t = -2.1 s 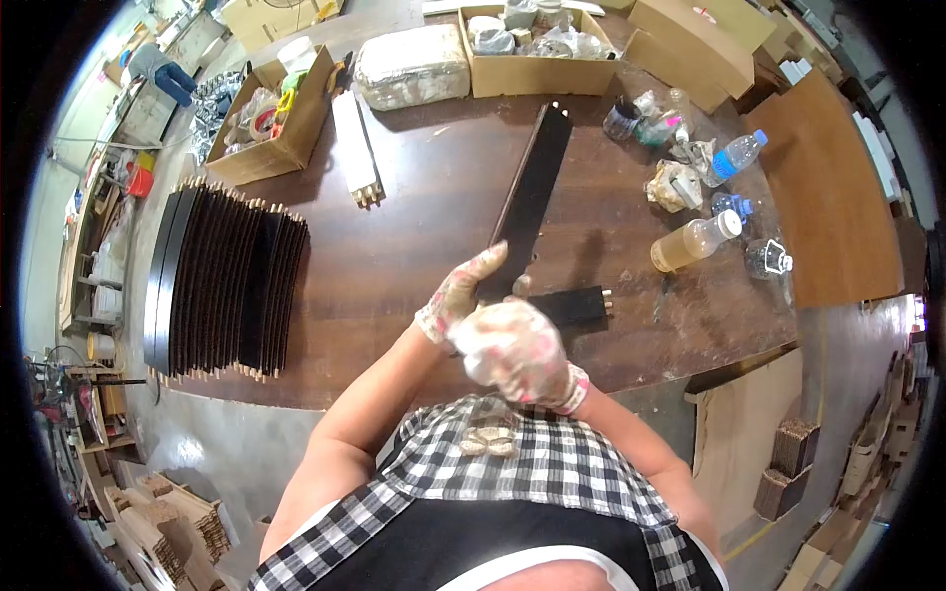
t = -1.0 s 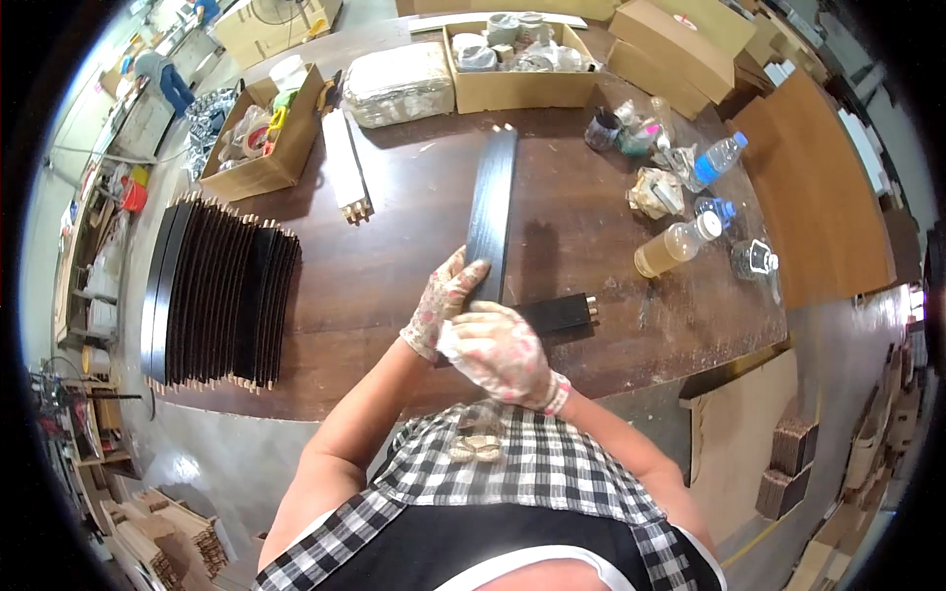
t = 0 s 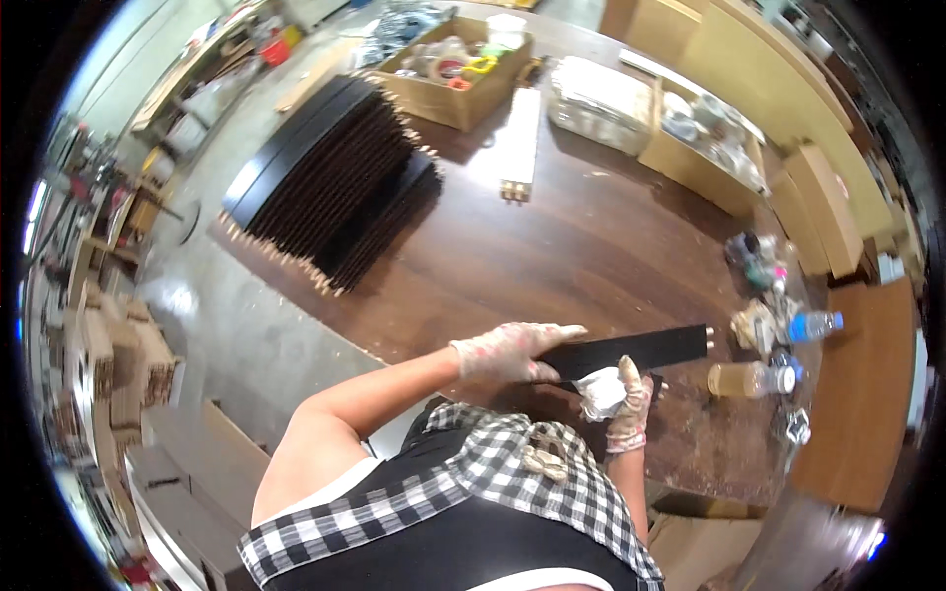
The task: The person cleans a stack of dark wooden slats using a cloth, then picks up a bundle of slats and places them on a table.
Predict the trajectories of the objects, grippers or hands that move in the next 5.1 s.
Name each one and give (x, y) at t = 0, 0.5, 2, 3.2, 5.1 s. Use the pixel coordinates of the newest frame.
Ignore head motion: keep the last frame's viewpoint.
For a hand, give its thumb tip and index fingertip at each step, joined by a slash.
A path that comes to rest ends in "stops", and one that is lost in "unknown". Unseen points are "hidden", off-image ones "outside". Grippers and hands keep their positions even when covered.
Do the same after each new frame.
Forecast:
black wooden slat with dowels: (618, 353) (371, 205) stops
white cloth: (600, 392) (554, 363) (791, 384) (776, 378) (660, 383)
left hand: (554, 379)/(580, 332) (407, 258)/(394, 204) (511, 357)/(532, 321) (513, 358)/(534, 318) (514, 362)/(524, 322)
right hand: (624, 357)/(612, 358) (571, 343)/(564, 330) (790, 393)/(796, 388) (767, 384)/(789, 377) (652, 374)/(655, 383)

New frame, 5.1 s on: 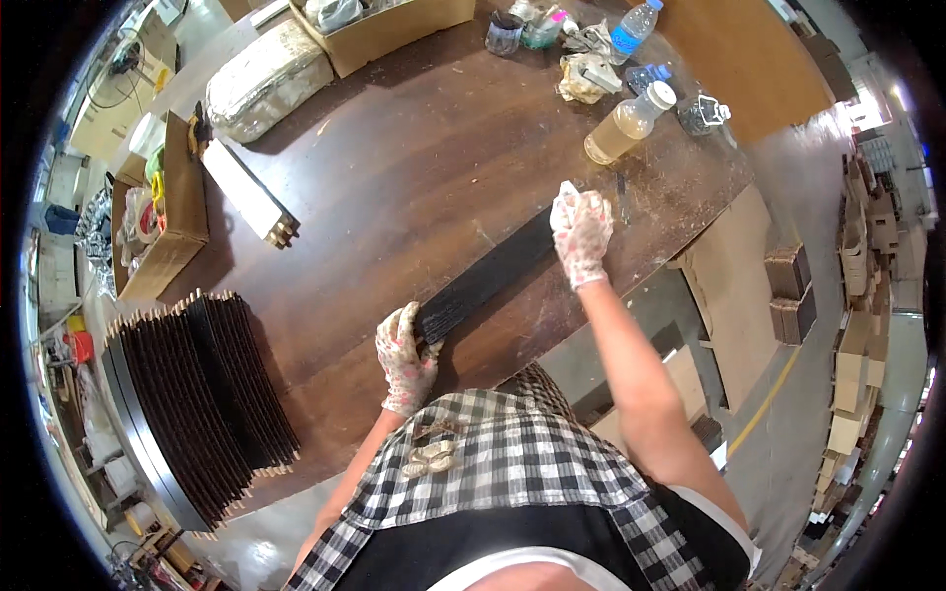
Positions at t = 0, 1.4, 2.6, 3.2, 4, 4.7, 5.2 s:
white cloth: (566, 207) (462, 302) (590, 182) (583, 232) (539, 221) (499, 260) (534, 260)
left hand: (446, 338)/(413, 305) (459, 335)/(419, 282) (453, 325)/(425, 279) (435, 344)/(430, 309) (454, 334)/(399, 293) (445, 332)/(396, 291) (448, 331)/(403, 290)
right hand: (552, 209)/(562, 210) (471, 286)/(473, 280) (588, 170)/(593, 170) (573, 217)/(568, 205) (535, 217)/(540, 220) (494, 254)/(499, 246) (505, 259)/(520, 250)

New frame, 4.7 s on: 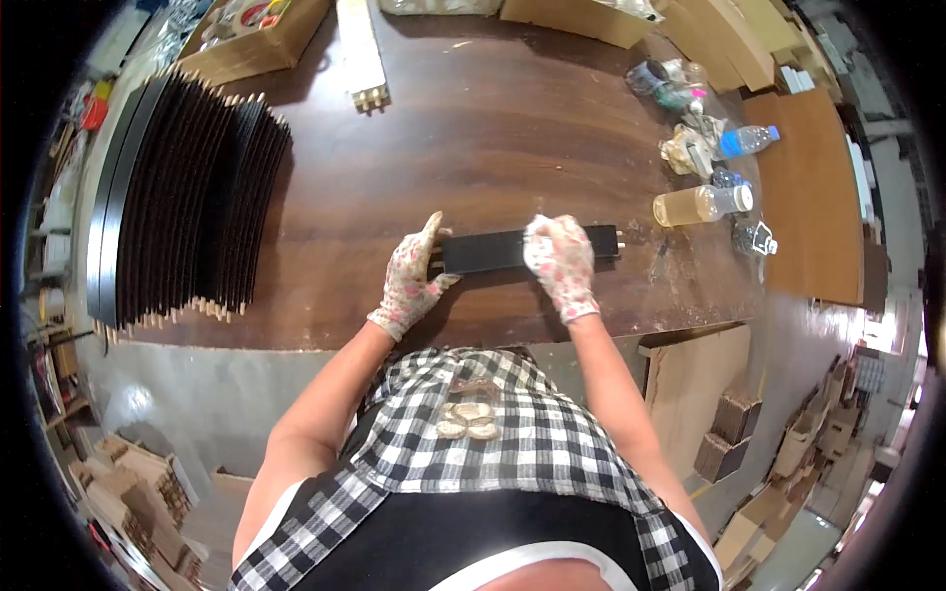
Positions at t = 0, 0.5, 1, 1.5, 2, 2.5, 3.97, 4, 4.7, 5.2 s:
white cloth: (535, 244) (566, 261) (565, 259) (609, 264) (616, 265) (597, 267) (642, 249) (647, 244) (745, 237) (741, 224)
right hand: (534, 236)/(543, 232) (543, 245)/(559, 246) (540, 245)/(556, 244) (598, 241)/(607, 244) (595, 249)/(604, 249) (579, 252)/(589, 246) (640, 233)/(644, 233) (655, 233)/(658, 232) (754, 219)/(756, 215) (736, 221)/(753, 212)

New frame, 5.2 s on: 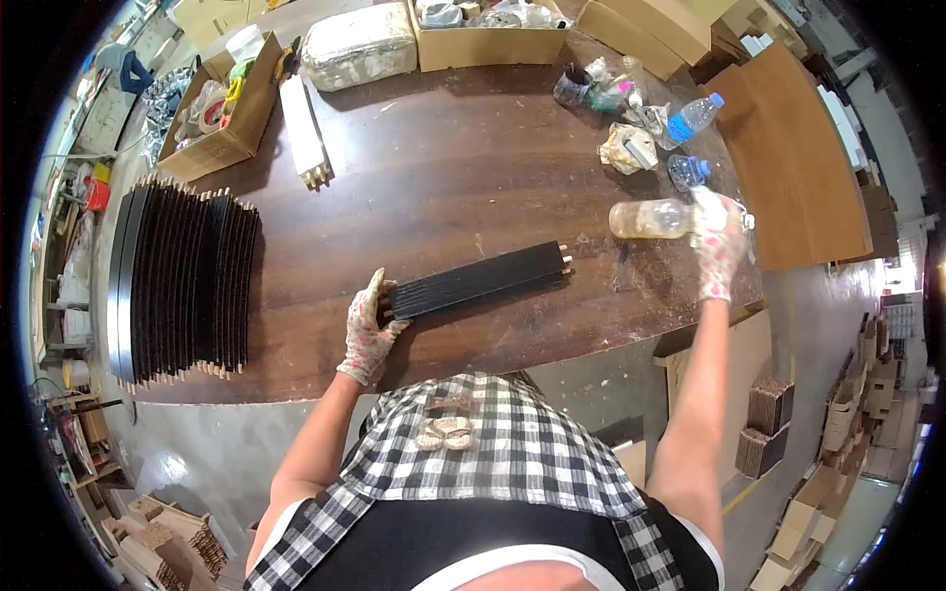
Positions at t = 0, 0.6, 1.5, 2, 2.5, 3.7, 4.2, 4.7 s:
black wooden slat with dowels: (477, 281) (477, 281) (477, 281) (477, 281) (494, 274) (458, 282) (506, 266) (491, 278)
white cloth: (705, 211) (489, 252) (583, 222) (599, 236) (601, 269) (461, 262) (429, 268) (593, 269)
left hand: (406, 324)/(383, 269) (422, 314)/(386, 258) (420, 320)/(386, 263) (410, 321)/(390, 265) (418, 300)/(421, 270) (416, 304)/(414, 286) (408, 308)/(411, 289) (397, 305)/(404, 282)
right hand: (699, 210)/(716, 196) (496, 263)/(490, 242) (574, 204)/(579, 190) (603, 226)/(603, 217) (613, 256)/(610, 246) (464, 264)/(466, 242) (448, 262)/(460, 244) (589, 234)/(587, 237)

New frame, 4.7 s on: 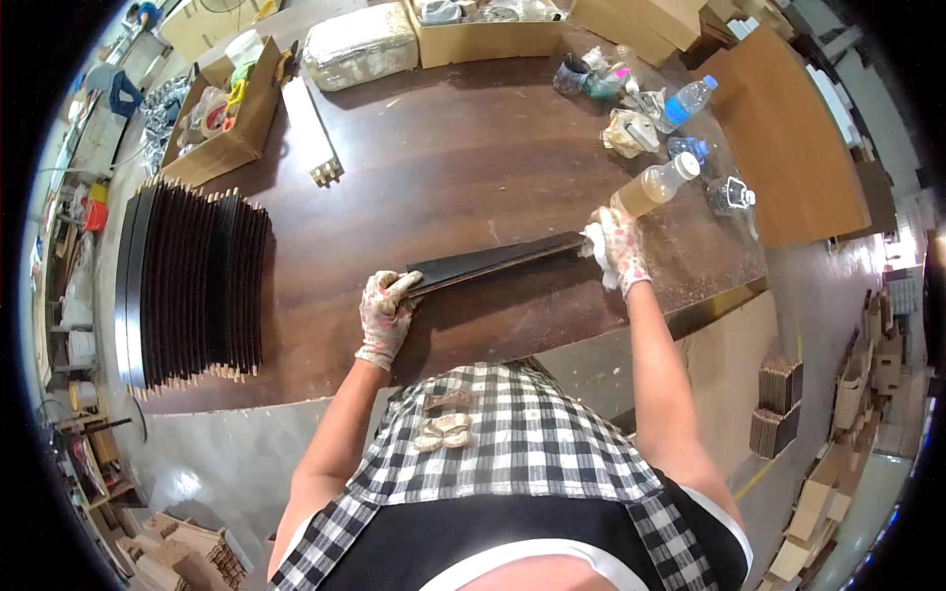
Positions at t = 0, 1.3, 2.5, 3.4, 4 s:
black wooden slat with dowels: (500, 264) (480, 260) (456, 236) (479, 252) (482, 257)
white cloth: (597, 248) (512, 212) (440, 231) (453, 255) (537, 166)
left hand: (408, 300)/(414, 276) (429, 301)/(426, 281) (417, 262)/(449, 253) (468, 325)/(463, 279) (475, 332)/(463, 278)
right hand: (590, 215)/(588, 218) (501, 222)/(496, 204) (460, 248)/(456, 228) (459, 244)/(451, 226) (523, 147)/(524, 138)

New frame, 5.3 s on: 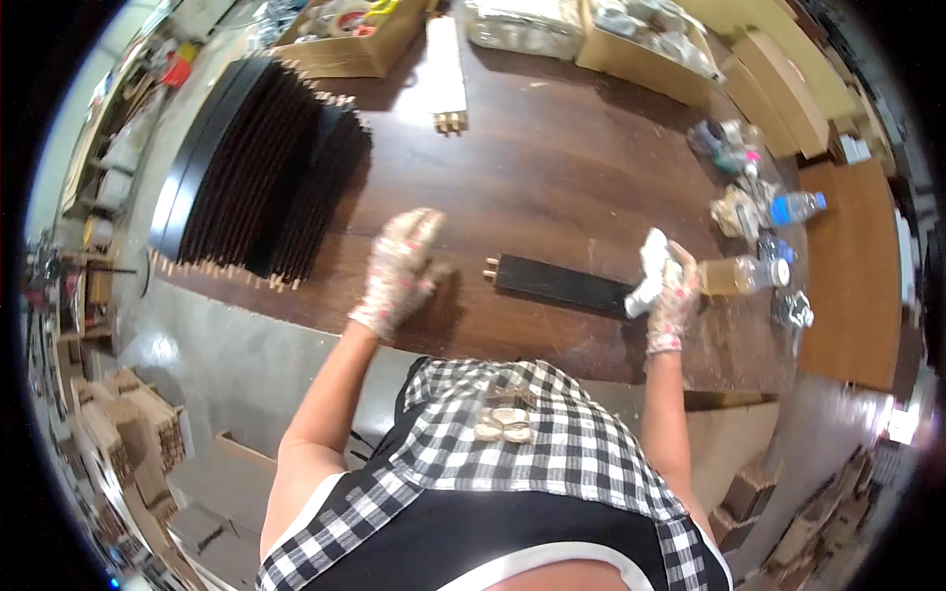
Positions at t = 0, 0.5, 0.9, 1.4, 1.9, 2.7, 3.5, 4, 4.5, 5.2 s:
black wooden slat with dowels: (572, 288) (572, 288) (572, 288) (574, 291) (610, 247) (575, 287) (597, 273) (590, 284) (594, 280) (582, 271)
white cloth: (650, 272) (668, 291) (577, 276) (639, 293) (651, 317) (582, 288) (526, 285) (813, 281) (777, 274) (777, 254)
left hand: (439, 264)/(434, 213) (501, 303)/(519, 264) (493, 311)/(513, 272) (504, 285)/(528, 302) (525, 314)/(538, 276) (504, 290)/(528, 305) (529, 278)/(536, 283) (515, 277)/(529, 294) (517, 282)/(523, 291) (516, 305)/(505, 261)
right hand: (660, 259)/(660, 243) (662, 288)/(669, 281) (578, 301)/(592, 281) (640, 300)/(654, 282) (668, 300)/(662, 309) (595, 285)/(603, 271) (529, 314)/(533, 318) (812, 279)/(824, 275) (777, 270)/(784, 268) (771, 266)/(786, 252)

